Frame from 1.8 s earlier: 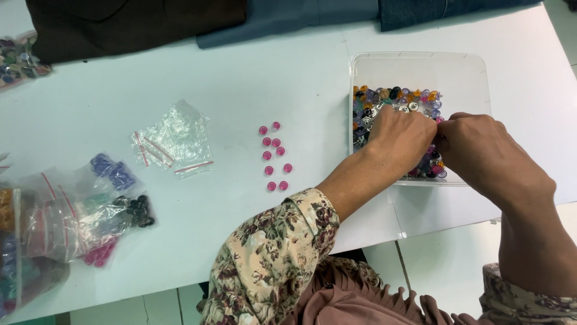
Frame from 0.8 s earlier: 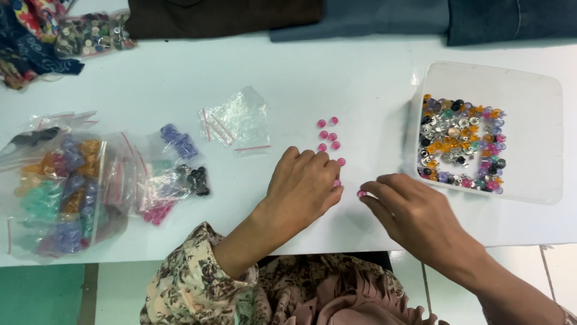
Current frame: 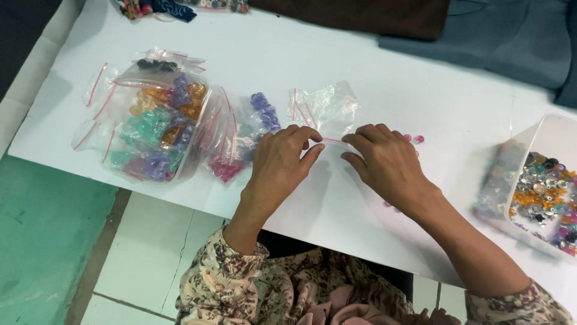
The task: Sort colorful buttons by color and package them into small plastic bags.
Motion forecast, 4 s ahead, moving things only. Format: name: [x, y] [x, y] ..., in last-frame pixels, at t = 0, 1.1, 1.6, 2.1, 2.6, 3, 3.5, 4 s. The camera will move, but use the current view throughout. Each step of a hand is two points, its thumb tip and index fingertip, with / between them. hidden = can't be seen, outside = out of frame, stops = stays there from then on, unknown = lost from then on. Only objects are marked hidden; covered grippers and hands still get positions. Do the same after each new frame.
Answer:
small clear zip bag with red seal: [334, 128] [397, 118] [398, 114] [401, 111] [405, 107] [399, 106] [392, 120] [395, 121]
left hand: [320, 145]/[317, 138] [400, 119]/[389, 118] [402, 112]/[385, 114] [402, 108]/[389, 109] [406, 103]/[387, 109] [403, 98]/[384, 107] [401, 149]/[411, 96] [402, 145]/[411, 103]
right hand: [349, 154]/[348, 142] [408, 113]/[406, 105] [413, 110]/[415, 104] [414, 107]/[414, 114] [415, 108]/[416, 110] [401, 113]/[411, 116] [410, 129]/[411, 128] [414, 136]/[413, 132]

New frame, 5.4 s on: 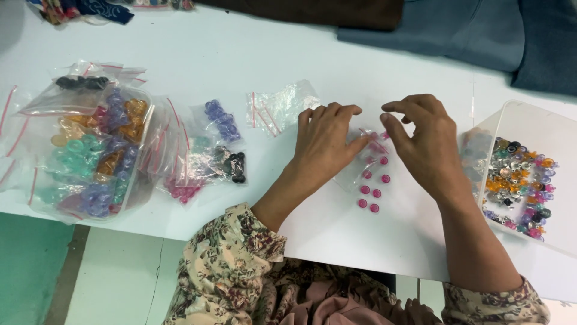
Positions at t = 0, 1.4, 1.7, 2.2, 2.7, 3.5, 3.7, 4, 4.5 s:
small clear zip bag with red seal: [366, 152] [372, 113] [374, 113] [348, 91] [367, 109] [369, 114] [354, 95] [354, 95] [372, 115]
pink button: [373, 136] [373, 136] [373, 136] [373, 136] [387, 106] hidden hidden hidden hidden
pink button: [374, 146] [374, 146] [374, 146] [374, 146] [374, 146] [374, 146] [374, 146] [370, 143] [392, 106]
left hand: [369, 138]/[358, 111] [392, 129]/[372, 82] [394, 127]/[370, 86] [367, 101]/[343, 67] [383, 123]/[361, 88] [386, 128]/[366, 92] [371, 108]/[348, 73] [370, 109]/[349, 73] [390, 130]/[368, 95]
right hand: [387, 116]/[387, 108] [370, 119]/[370, 107] [382, 110]/[372, 106] [381, 134]/[378, 121] [391, 111]/[389, 99] [396, 107]/[391, 93] [385, 131]/[381, 117] [380, 147]/[374, 138] [395, 111]/[393, 96]

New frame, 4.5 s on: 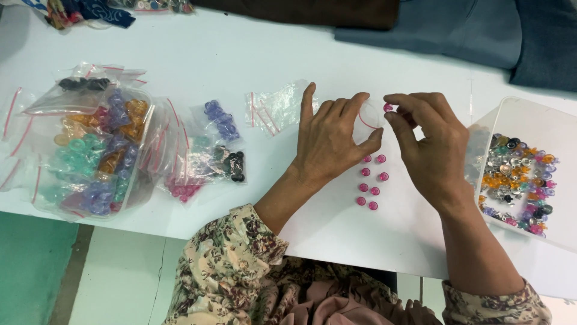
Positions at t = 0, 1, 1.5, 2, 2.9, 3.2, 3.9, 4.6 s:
small clear zip bag with red seal: [370, 116] [346, 90] [372, 114] [374, 118] [354, 94] [371, 113] [373, 116] [352, 91]
pink button: [367, 159] [368, 154] [391, 112] hidden hidden hidden hidden hidden
pink button: [365, 172] [365, 172] [365, 172] [365, 172] [359, 164] [391, 116] hidden hidden
pink button: [383, 176] [383, 176] [383, 176] [383, 176] [393, 133] [397, 117] hidden hidden
pink button: [363, 188] [363, 188] [363, 188] [363, 188] [363, 188] [363, 188] [363, 188] [366, 175]
pink button: [375, 190] [375, 190] [375, 190] [375, 190] [375, 190] [375, 190] [375, 190] [371, 176]
left hand: [387, 130]/[365, 97] [363, 101]/[340, 68] [385, 128]/[369, 91] [388, 133]/[373, 96] [363, 104]/[350, 72] [381, 125]/[366, 88] [384, 129]/[371, 92] [363, 103]/[349, 70]
right hand: [391, 112]/[388, 97] [375, 158]/[369, 146] [392, 114]/[395, 104] [396, 115]/[392, 101] [363, 166]/[355, 163] [393, 123]/[393, 110] [394, 121]/[393, 107] [371, 176]/[363, 174]

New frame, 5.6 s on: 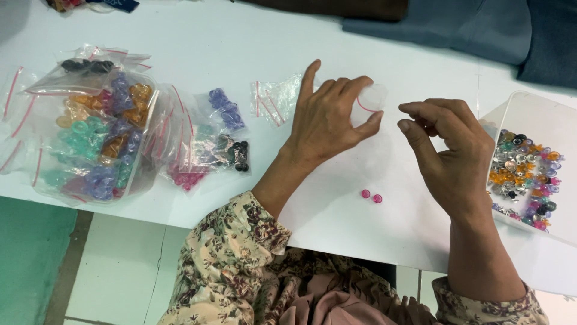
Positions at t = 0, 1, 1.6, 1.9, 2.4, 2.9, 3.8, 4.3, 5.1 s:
small clear zip bag with red seal: [371, 100] [363, 93] [363, 95] [324, 59] [305, 59] [364, 89] [360, 126] [392, 111] [396, 114]
pink button: [377, 199] [388, 116] [365, 90] hidden hidden hidden hidden hidden hidden
left hand: [381, 111]/[367, 83] [372, 102]/[359, 73] [373, 105]/[360, 77] [337, 59]/[319, 30] [324, 54]/[308, 30] [384, 104]/[375, 63] [361, 95]/[392, 87] [386, 144]/[390, 109] [385, 121]/[381, 114]
right hand: [405, 120]/[405, 110] [386, 123]/[385, 113] [378, 85]/[377, 72] [353, 62]/[346, 52] [298, 80]/[298, 76] [390, 77]/[389, 64] [361, 136]/[359, 119] [391, 111]/[390, 117] [385, 118]/[383, 123]

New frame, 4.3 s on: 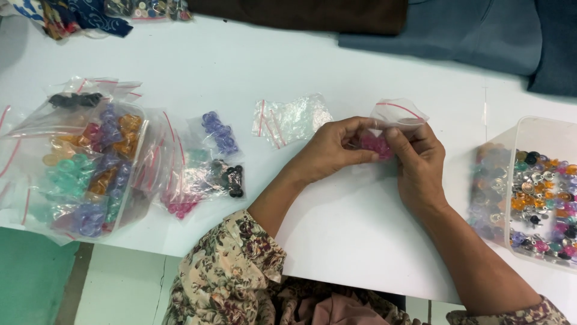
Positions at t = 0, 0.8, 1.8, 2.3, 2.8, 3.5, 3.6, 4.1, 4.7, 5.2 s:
small clear zip bag with red seal: [391, 128] [395, 132] [388, 121] [393, 126] [398, 132] [387, 132] [387, 131] [383, 124] [386, 131] [378, 136]
left hand: [386, 163]/[389, 126] [383, 141]/[380, 132] [379, 132]/[372, 141] [385, 140]/[381, 142] [385, 147]/[383, 147] [383, 131]/[380, 134] [382, 132]/[379, 134] [374, 120]/[373, 120] [380, 128]/[379, 128] [385, 127]/[382, 124]
right hand: [390, 129]/[389, 135] [385, 135]/[382, 140] [379, 134]/[381, 139] [392, 128]/[389, 135] [393, 125]/[392, 129] [393, 123]/[389, 133] [405, 117]/[399, 127] [388, 121]/[382, 132] [394, 121]/[393, 127] [390, 123]/[386, 126]

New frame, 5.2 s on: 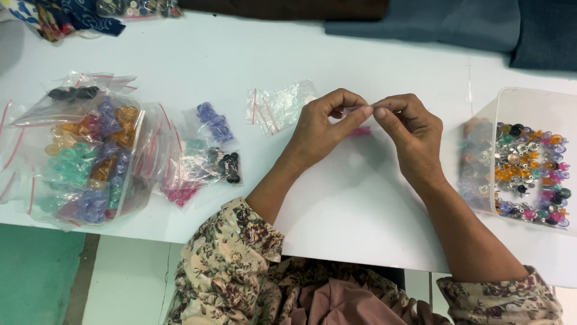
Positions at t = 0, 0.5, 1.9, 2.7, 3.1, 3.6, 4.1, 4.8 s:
small clear zip bag with red seal: [364, 121] [363, 123] [361, 118] [357, 121] [326, 123] [226, 155] [221, 159] [227, 153]
left hand: [370, 111]/[367, 109] [366, 108]/[366, 108] [373, 125]/[361, 128] [358, 98]/[356, 98] [310, 112]/[307, 114] [189, 156]/[187, 159] [227, 150]/[210, 136] [504, 161]/[505, 174]
right hand: [375, 108]/[372, 111] [349, 131]/[353, 130] [374, 113]/[376, 100] [352, 131]/[352, 133] [332, 131]/[329, 123] [224, 148]/[217, 134] [268, 153]/[264, 139] [531, 171]/[536, 180]

